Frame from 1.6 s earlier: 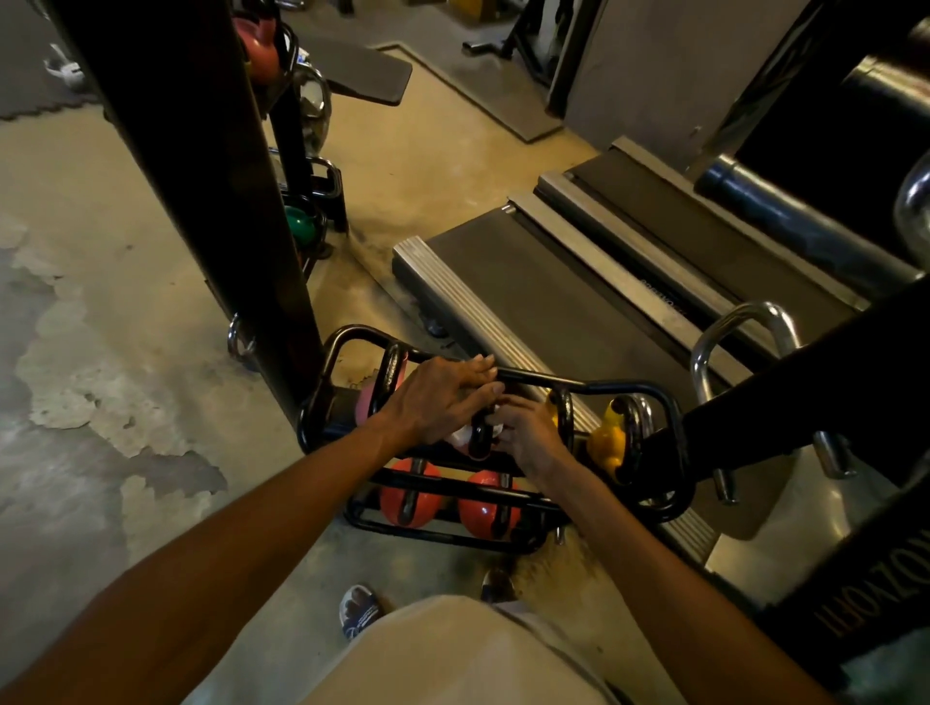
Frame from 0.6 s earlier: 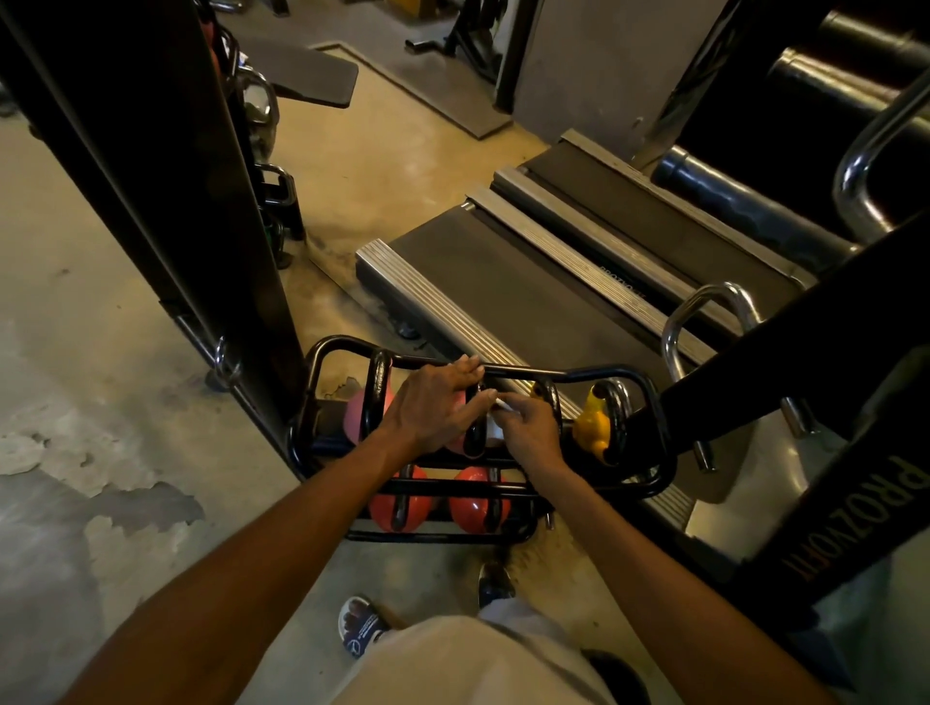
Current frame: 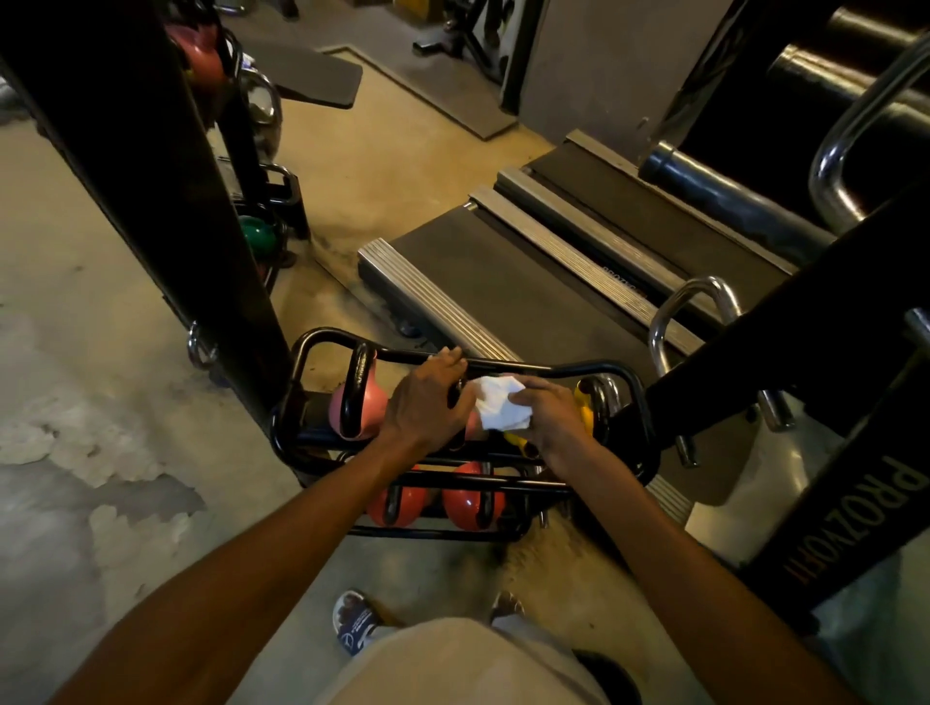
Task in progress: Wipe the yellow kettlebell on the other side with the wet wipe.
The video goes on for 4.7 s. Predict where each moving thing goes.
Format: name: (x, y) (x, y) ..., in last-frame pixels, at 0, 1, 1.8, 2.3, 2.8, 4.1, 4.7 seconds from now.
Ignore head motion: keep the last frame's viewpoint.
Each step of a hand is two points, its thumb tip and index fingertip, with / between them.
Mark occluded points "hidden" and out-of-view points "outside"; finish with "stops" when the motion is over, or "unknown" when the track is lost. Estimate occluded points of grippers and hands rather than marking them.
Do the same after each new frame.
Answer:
white wet wipe: (501, 403) (541, 390) (549, 377) (543, 388) (537, 401) (522, 390) (527, 380)
left hand: (471, 388)/(461, 359) (567, 476)/(555, 420) (571, 477)/(554, 436) (571, 464)/(546, 406) (572, 464)/(549, 410) (564, 467)/(547, 426) (563, 474)/(549, 422)
right hand: (511, 405)/(503, 384) (574, 402)/(541, 394) (544, 421)/(519, 389) (567, 332)/(531, 382) (556, 345)/(529, 400) (531, 400)/(522, 401) (540, 397)/(526, 377)

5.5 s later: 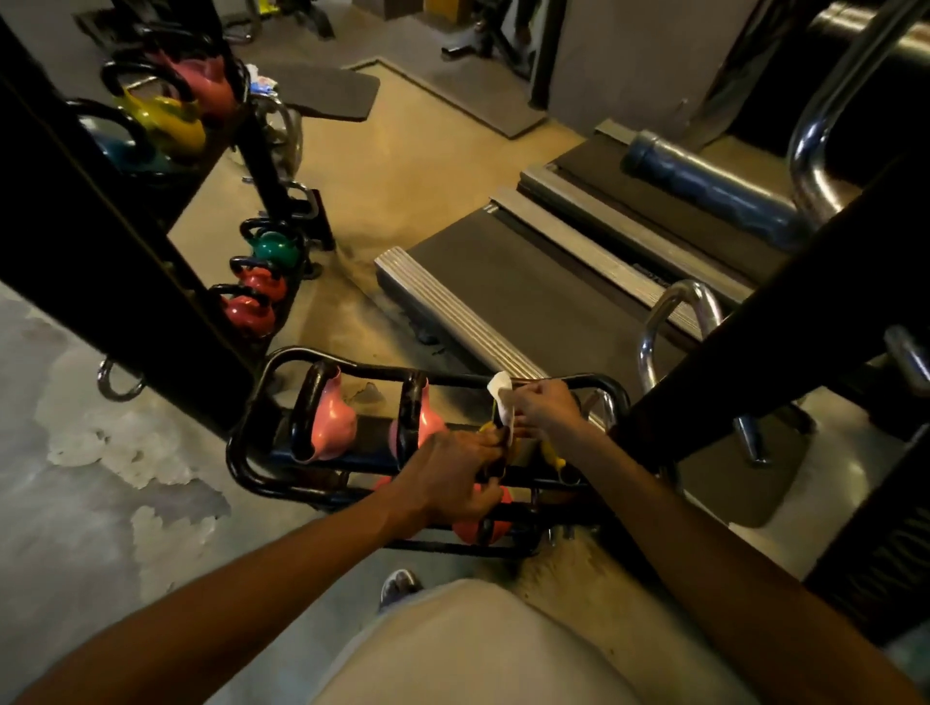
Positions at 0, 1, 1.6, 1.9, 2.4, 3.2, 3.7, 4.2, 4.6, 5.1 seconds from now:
white wet wipe: (500, 391) (513, 407) (519, 409) (503, 432) (508, 422) (502, 437) (500, 419) (500, 428) (500, 448) (510, 433)
left hand: (499, 477)/(502, 465) (486, 416)/(499, 418) (490, 412)/(505, 413) (493, 400)/(511, 405) (499, 402)/(511, 402) (496, 412)/(503, 411) (497, 405)/(505, 411) (501, 402)/(503, 411) (495, 433)/(519, 389) (490, 460)/(520, 401)
right hand: (497, 394)/(507, 404) (538, 390)/(516, 405) (542, 381)/(499, 433) (459, 475)/(484, 427) (466, 487)/(472, 448) (484, 509)/(473, 458) (494, 420)/(492, 421) (520, 418)/(503, 417) (507, 446)/(493, 431) (505, 442)/(505, 427)

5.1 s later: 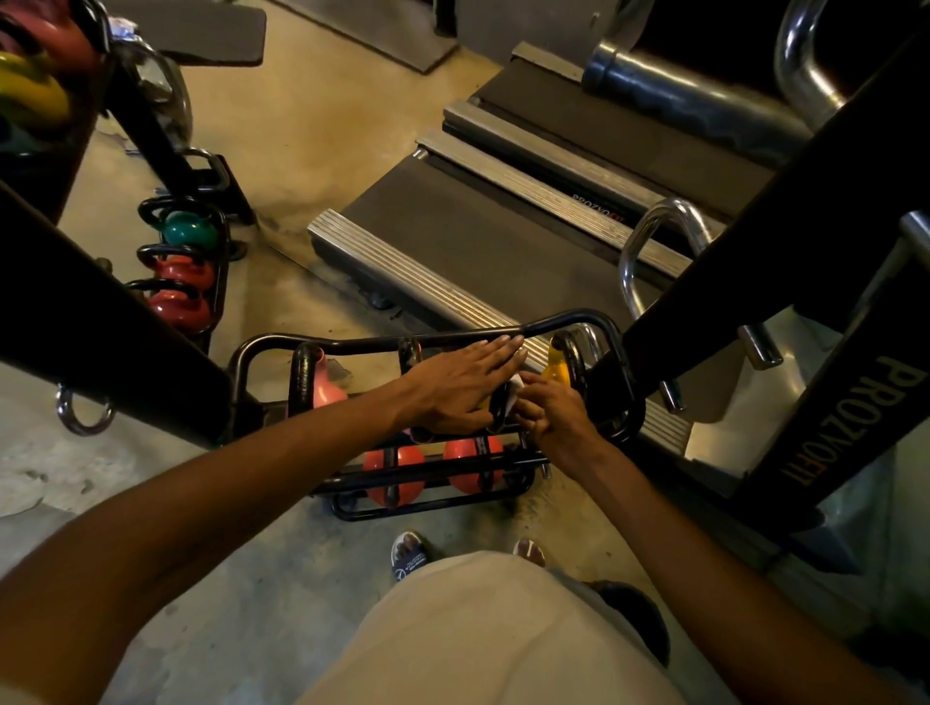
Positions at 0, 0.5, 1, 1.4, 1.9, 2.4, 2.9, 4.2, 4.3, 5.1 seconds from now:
white wet wipe: (516, 382) (517, 384) (506, 409) (505, 411) (486, 405) (494, 413) (507, 394) (568, 340) (563, 335) (580, 336)
left hand: (502, 412)/(520, 349) (513, 377)/(521, 335) (502, 367)/(522, 332) (507, 368)/(524, 332) (501, 377)/(526, 336) (503, 373)/(525, 335) (505, 369)/(528, 333) (529, 407)/(527, 362) (544, 420)/(550, 372) (605, 449)/(602, 404)
right hand: (514, 392)/(509, 377) (516, 388)/(515, 379) (520, 417)/(511, 402) (515, 406)/(516, 395) (500, 446)/(482, 423) (511, 476)/(493, 432) (470, 427)/(495, 379) (578, 343)/(566, 327) (577, 356)/(563, 333) (562, 371)/(567, 334)

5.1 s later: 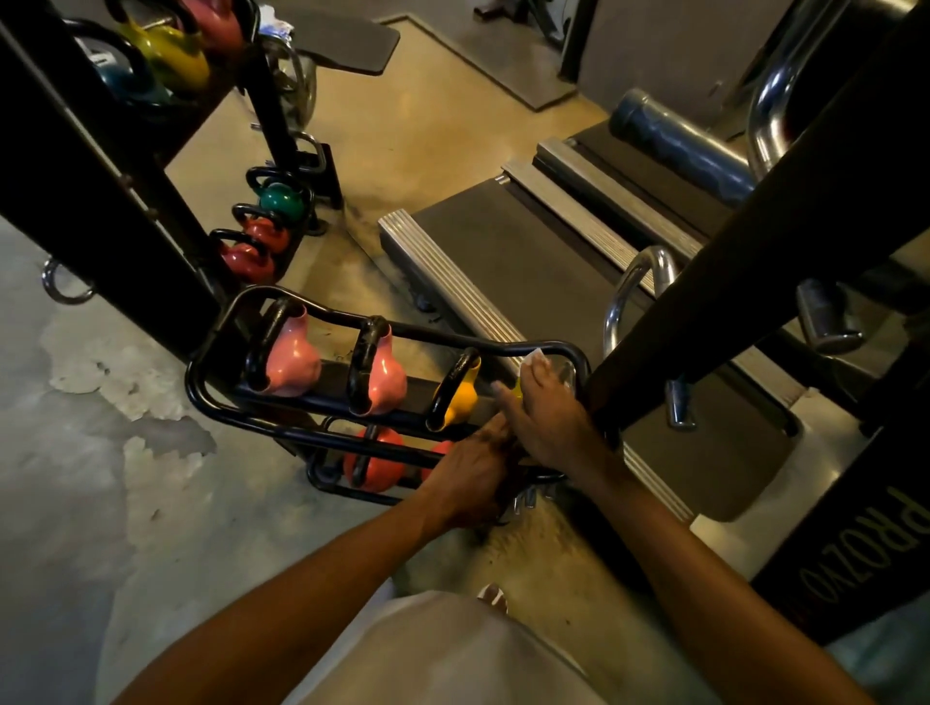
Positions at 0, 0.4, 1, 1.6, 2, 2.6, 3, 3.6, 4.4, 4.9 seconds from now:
white wet wipe: (533, 359) (531, 370) (527, 385) (528, 380) (515, 390) (516, 367) (517, 350) (529, 342) (550, 374) (528, 380)
left hand: (525, 478)/(538, 434) (531, 469)/(538, 401) (515, 457)/(531, 399) (528, 453)/(533, 399) (528, 452)/(531, 400) (525, 462)/(531, 418) (524, 466)/(509, 448) (524, 462)/(534, 399) (510, 425)/(534, 395) (514, 383)/(543, 363)
right hand: (497, 385)/(529, 357) (526, 333)/(514, 371) (557, 329)/(531, 373) (576, 334)/(541, 384) (560, 337)/(536, 391) (479, 363)/(514, 396) (475, 371)/(527, 396) (544, 306)/(530, 353) (550, 372)/(553, 361) (509, 406)/(525, 377)

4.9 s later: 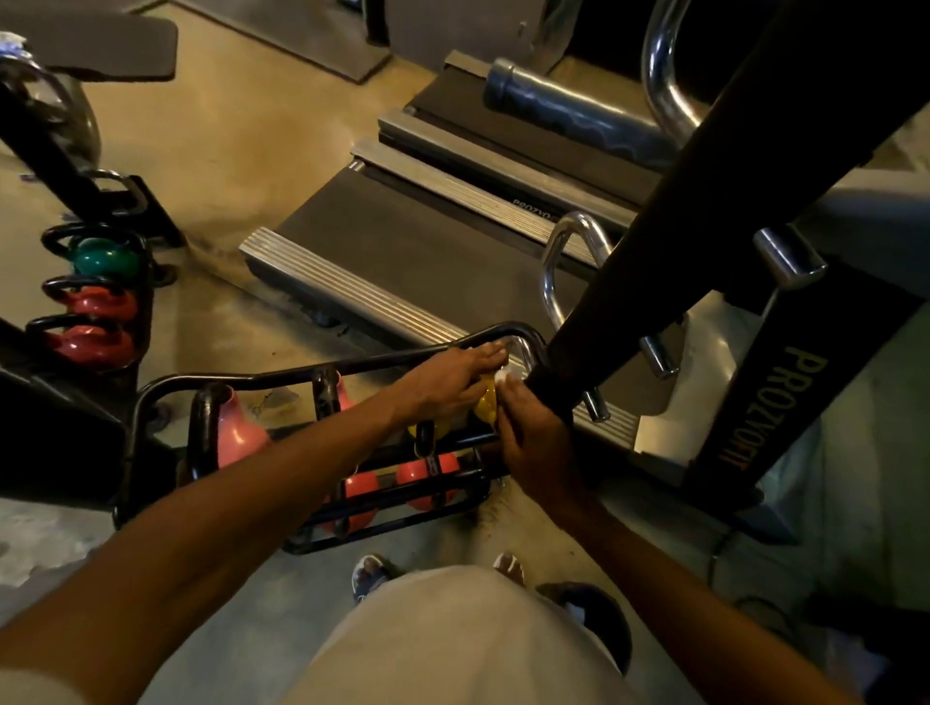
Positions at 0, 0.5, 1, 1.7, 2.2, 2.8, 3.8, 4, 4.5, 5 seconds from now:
white wet wipe: (504, 375) (503, 406) (506, 403) (515, 400) (516, 391) (513, 388) (506, 396) (508, 380) (512, 395) (531, 412)
right hand: (496, 406)/(499, 373) (498, 481)/(492, 441) (501, 477)/(498, 426) (529, 374)/(500, 392) (517, 390)/(512, 388) (508, 411)/(503, 382) (494, 465)/(489, 424) (497, 442)/(501, 396) (513, 396)/(499, 385) (544, 410)/(540, 396)

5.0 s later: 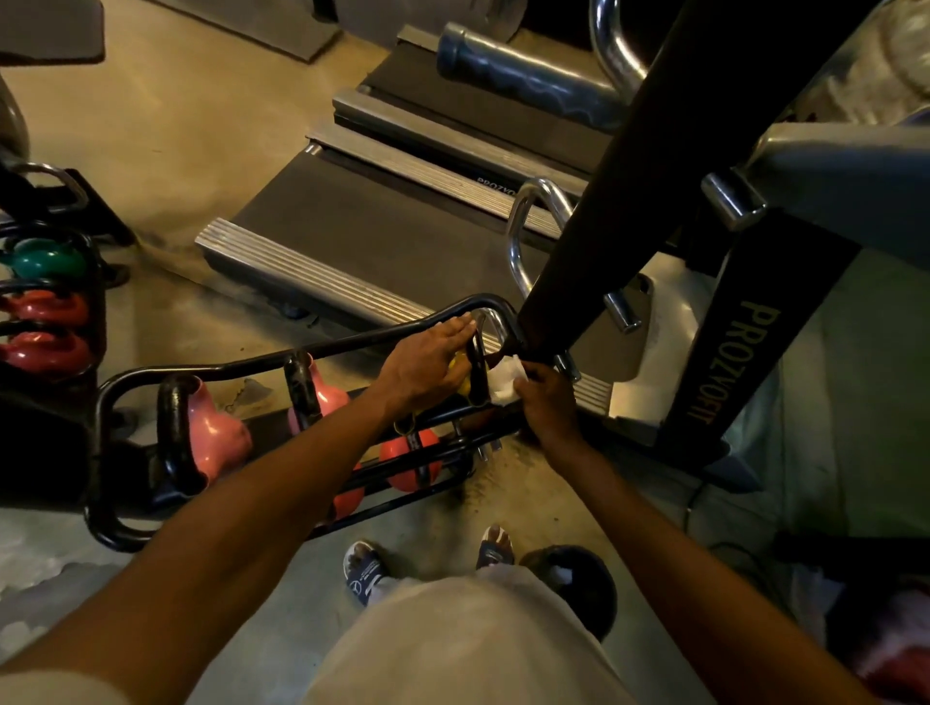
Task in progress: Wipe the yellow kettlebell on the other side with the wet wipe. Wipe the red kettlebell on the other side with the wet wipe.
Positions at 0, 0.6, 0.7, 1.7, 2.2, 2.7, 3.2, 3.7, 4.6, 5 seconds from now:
white wet wipe: (506, 379) (467, 414) (449, 431) (367, 587) (336, 491) (306, 457) (310, 476) (311, 481) (318, 451) (322, 453)
left hand: (470, 357)/(472, 321) (443, 416)/(441, 378) (428, 449)/(424, 407) (349, 654)/(326, 617) (351, 540)/(329, 515) (348, 508)/(324, 490) (343, 510)/(338, 485) (339, 500)/(333, 479) (336, 490)/(324, 465) (339, 489)/(322, 465)
right hand: (518, 376)/(513, 363) (477, 406)/(472, 398) (457, 422)/(451, 416) (370, 571)/(372, 568) (344, 492)/(336, 481) (342, 469)/(333, 463) (320, 473)/(307, 470) (320, 475)/(306, 472) (323, 431)/(318, 447) (327, 430)/(319, 451)

